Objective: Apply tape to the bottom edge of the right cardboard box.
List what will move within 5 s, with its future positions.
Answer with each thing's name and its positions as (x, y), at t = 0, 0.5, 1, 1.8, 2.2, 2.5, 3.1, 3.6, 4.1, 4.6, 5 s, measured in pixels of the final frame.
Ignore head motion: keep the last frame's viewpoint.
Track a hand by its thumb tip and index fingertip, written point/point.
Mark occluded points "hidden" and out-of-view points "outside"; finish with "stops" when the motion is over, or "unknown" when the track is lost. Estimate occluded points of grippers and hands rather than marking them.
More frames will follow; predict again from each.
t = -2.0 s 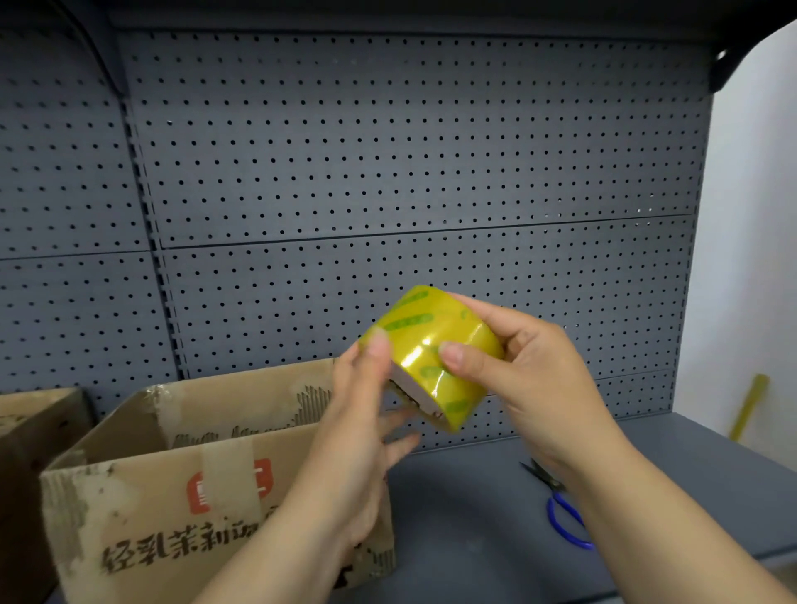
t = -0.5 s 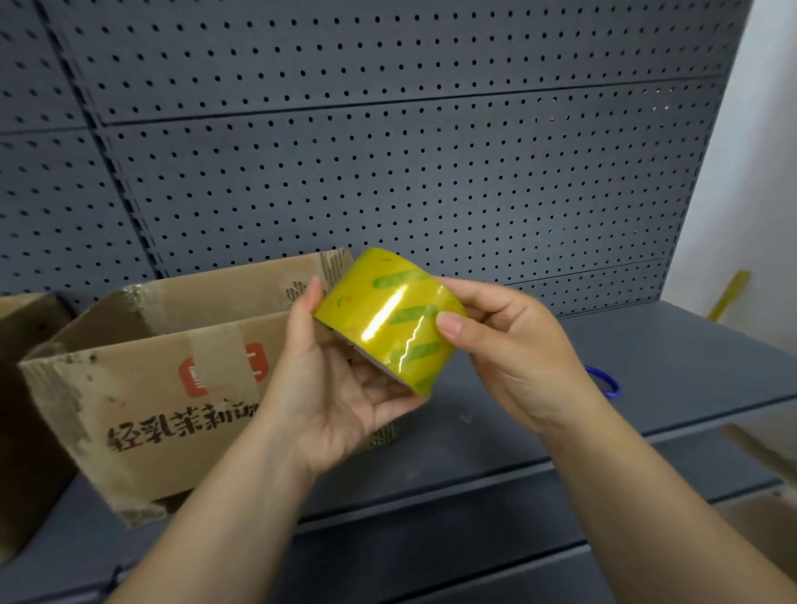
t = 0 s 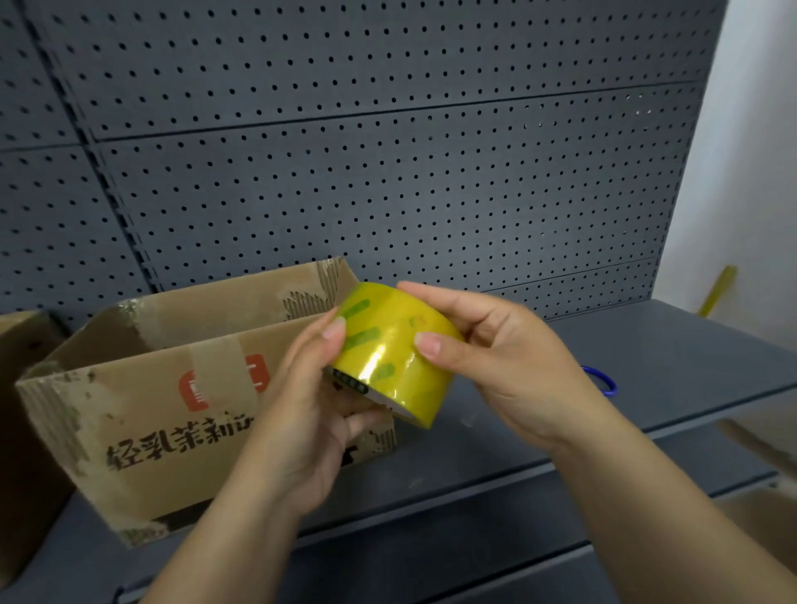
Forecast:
yellow roll of clear packing tape: (392, 352) (396, 356) (400, 351) (408, 343) (419, 296) (431, 282) (440, 286) (437, 289) (432, 292) (440, 297) (437, 299)
left hand: (348, 328)/(373, 305) (337, 324)/(384, 311) (343, 323)/(383, 308) (363, 310)/(392, 292) (369, 260)/(402, 261) (374, 244)/(410, 245) (385, 247)/(418, 245) (393, 243)/(417, 253) (375, 252)/(411, 255) (392, 256)/(421, 256) (383, 258)/(419, 260)
right hand: (412, 347)/(395, 294) (436, 359)/(411, 329) (454, 355)/(420, 343) (472, 337)/(434, 341) (477, 296)/(445, 295) (498, 289)/(452, 280) (504, 284)/(464, 286) (500, 300)/(468, 291) (496, 297)/(460, 289) (516, 314)/(464, 298) (504, 301)/(460, 289)

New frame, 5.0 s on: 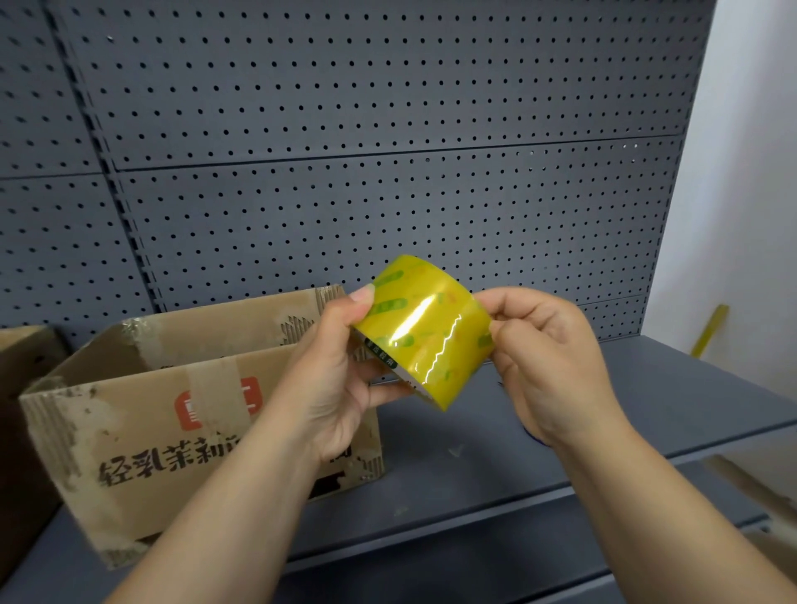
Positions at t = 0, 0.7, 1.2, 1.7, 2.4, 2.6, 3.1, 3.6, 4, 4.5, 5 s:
yellow roll of clear packing tape: (422, 331) (420, 329) (395, 291) (392, 299) (404, 303) (402, 302) (399, 306) (391, 293) (373, 268) (349, 286) (346, 285)
left hand: (374, 293)/(408, 294) (367, 291)/(409, 293) (396, 289)/(349, 240) (407, 306)/(332, 243) (400, 312)/(385, 282) (409, 308)/(381, 280) (427, 318)/(357, 270) (436, 300)/(377, 270) (346, 267)/(361, 260) (279, 278)/(374, 273) (274, 244)/(333, 239)
right hand: (484, 336)/(441, 324) (486, 352)/(439, 326) (473, 277)/(461, 284) (470, 256)/(453, 261) (476, 253)/(459, 275) (479, 252)/(461, 275) (447, 259)/(448, 262) (435, 250)/(429, 246) (525, 196)/(514, 212) (547, 217)/(519, 232) (544, 384)/(462, 331)

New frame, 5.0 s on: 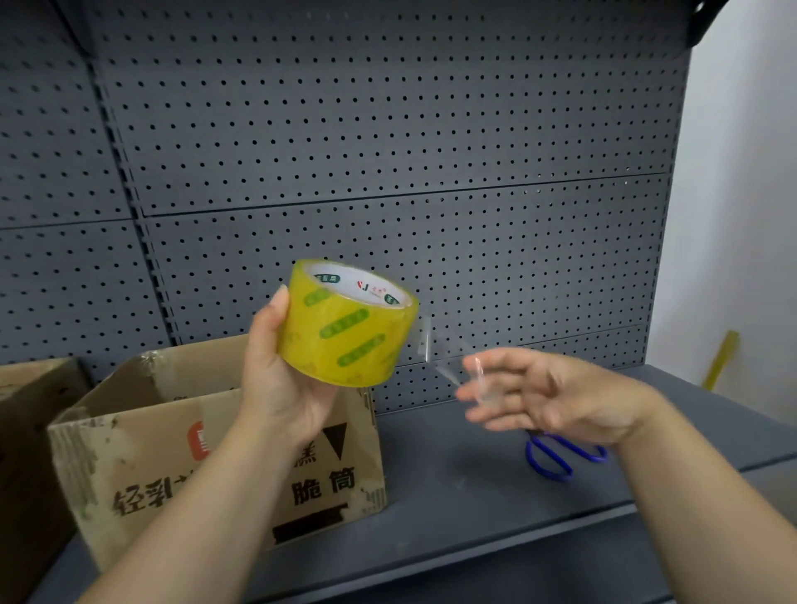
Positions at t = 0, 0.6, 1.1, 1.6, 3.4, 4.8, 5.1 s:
yellow roll of clear packing tape: (349, 323) (348, 332) (371, 358) (358, 347) (370, 278) (398, 222) (460, 225)
left hand: (284, 287)/(337, 281) (280, 286)/(352, 283) (359, 320)/(363, 317) (305, 282)/(302, 354) (357, 211)/(340, 254) (370, 221)/(404, 221) (354, 249)/(412, 289)
right hand: (528, 415)/(457, 364) (398, 326)/(411, 360) (402, 325)/(419, 354) (412, 341)/(440, 357) (531, 334)/(475, 364) (427, 275)/(445, 236) (453, 241)/(459, 222)

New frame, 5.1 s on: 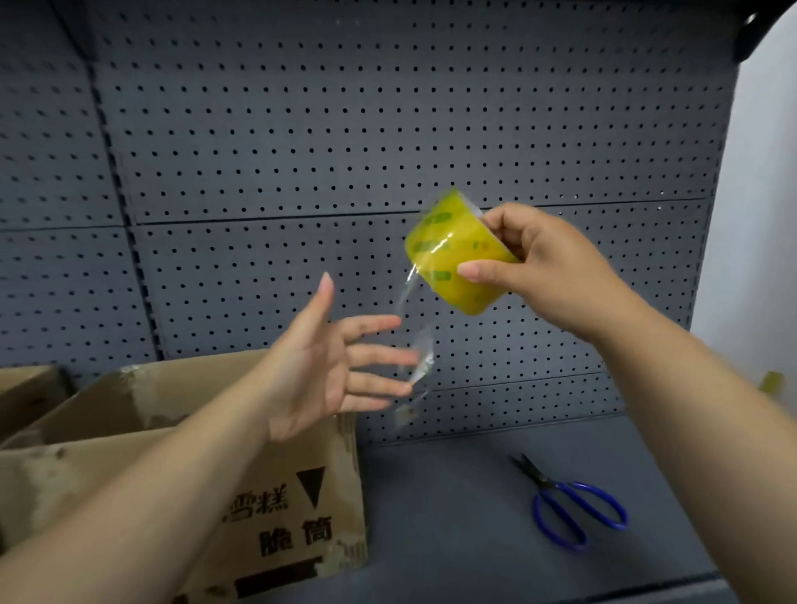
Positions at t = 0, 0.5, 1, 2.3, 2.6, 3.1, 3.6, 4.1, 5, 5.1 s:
yellow roll of clear packing tape: (461, 253) (465, 265) (505, 282) (526, 521) (518, 531) (504, 536) (493, 548) (482, 554) (408, 558) (399, 554)
left hand: (335, 275)/(405, 321) (454, 445)/(403, 327) (370, 337)/(402, 331) (342, 362)/(334, 353) (336, 383)/(339, 388) (343, 386)/(347, 403) (329, 355)/(342, 404) (354, 367)/(356, 385) (375, 442)/(384, 417) (368, 440)/(373, 428)
right hand: (452, 271)/(460, 248) (448, 252)/(461, 245) (486, 261)/(497, 263) (525, 524)/(508, 500) (501, 515)/(500, 505) (487, 517)/(487, 509) (471, 524)/(472, 517) (454, 530)/(462, 524) (371, 515)/(389, 519) (362, 512)/(378, 514)

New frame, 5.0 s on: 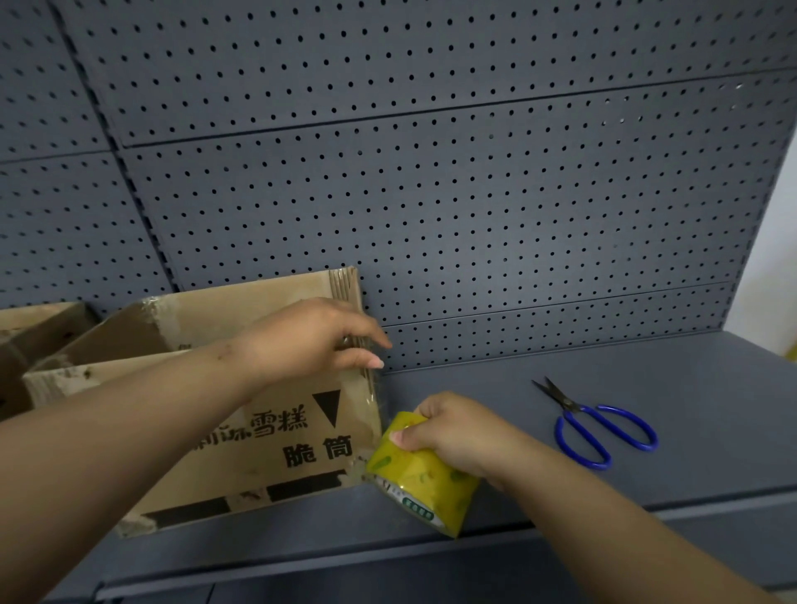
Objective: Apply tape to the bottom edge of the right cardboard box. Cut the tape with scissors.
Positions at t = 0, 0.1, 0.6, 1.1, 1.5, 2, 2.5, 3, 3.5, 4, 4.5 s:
yellow roll of clear packing tape: (423, 473) (414, 470) (414, 469) (409, 468) (400, 469) (400, 470) (406, 476) (412, 478) (415, 476) (421, 475) (429, 484)
blue-handled scissors: (588, 418) (588, 418) (588, 418) (588, 418) (588, 418) (588, 418) (588, 418) (588, 418) (588, 418) (578, 426) (519, 387)
left hand: (386, 365)/(396, 341) (379, 364)/(385, 352) (380, 360)/(392, 331) (351, 378)/(350, 391) (353, 397)/(353, 403) (373, 330)/(336, 316) (365, 298)/(338, 323) (378, 312)/(332, 317) (338, 408)/(356, 448) (380, 415)/(391, 466) (397, 438)/(410, 440)
right hand: (385, 434)/(403, 439) (377, 432)/(393, 434) (376, 427)/(390, 439) (375, 427)/(407, 440) (367, 427)/(395, 439) (367, 429)/(384, 443) (375, 429)/(386, 443) (373, 422)/(390, 436) (396, 405)/(399, 431) (589, 430)/(580, 417) (505, 391)/(535, 404)

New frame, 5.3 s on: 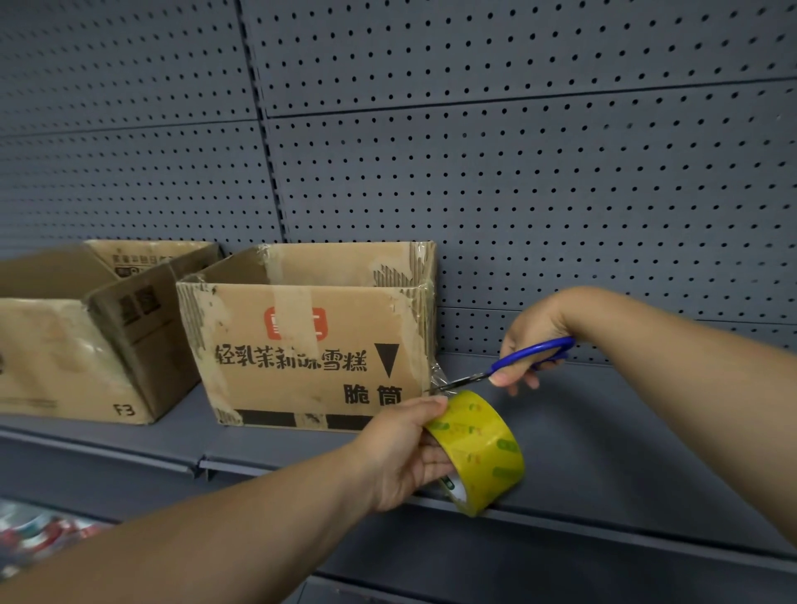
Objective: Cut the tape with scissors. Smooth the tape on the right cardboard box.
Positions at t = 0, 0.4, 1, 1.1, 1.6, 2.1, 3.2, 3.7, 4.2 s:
yellow roll of clear packing tape: (474, 452) (473, 450) (471, 449) (472, 450) (459, 453) (507, 451) (536, 398) (523, 368) (527, 353)
blue-handled scissors: (503, 365) (499, 365) (497, 367) (497, 366) (498, 366) (577, 372) hidden hidden (651, 413)
left hand: (446, 403)/(460, 407) (444, 404)/(459, 407) (442, 401)/(459, 403) (443, 399)/(461, 402) (440, 399)/(457, 402) (501, 406)/(517, 390) (560, 413)/(527, 325) (552, 375)/(497, 301) (552, 361)/(510, 285)
right hand: (485, 384)/(511, 395) (475, 383)/(513, 395) (472, 389)/(517, 398) (469, 389)/(517, 398) (473, 390)/(525, 386) (543, 395)/(595, 406) (545, 356)/(555, 365) (551, 344)/(555, 359) (582, 334)/(586, 331)

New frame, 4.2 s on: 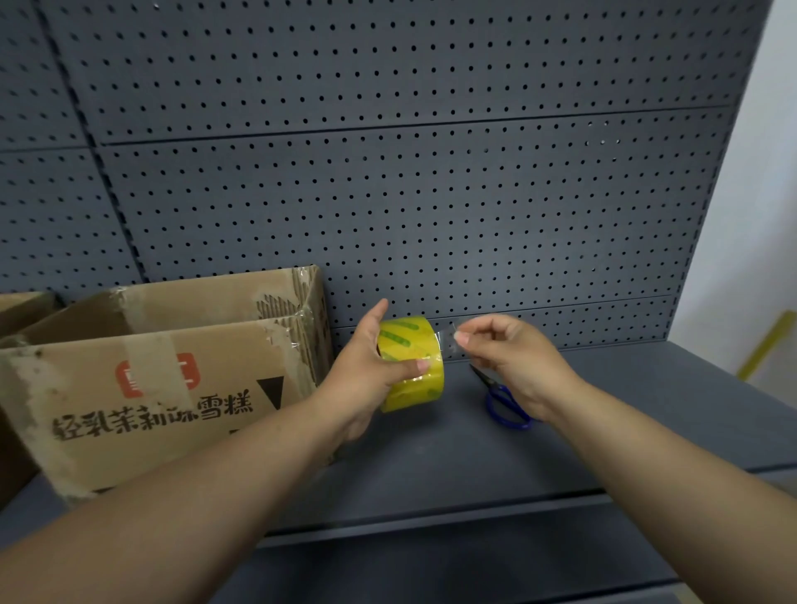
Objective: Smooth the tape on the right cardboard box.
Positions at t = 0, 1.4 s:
yellow roll of clear packing tape: (410, 362) (448, 433)
left hand: (430, 366)/(388, 300) (309, 314)/(307, 303)
right hand: (451, 337)/(454, 334) (432, 384)/(426, 373)

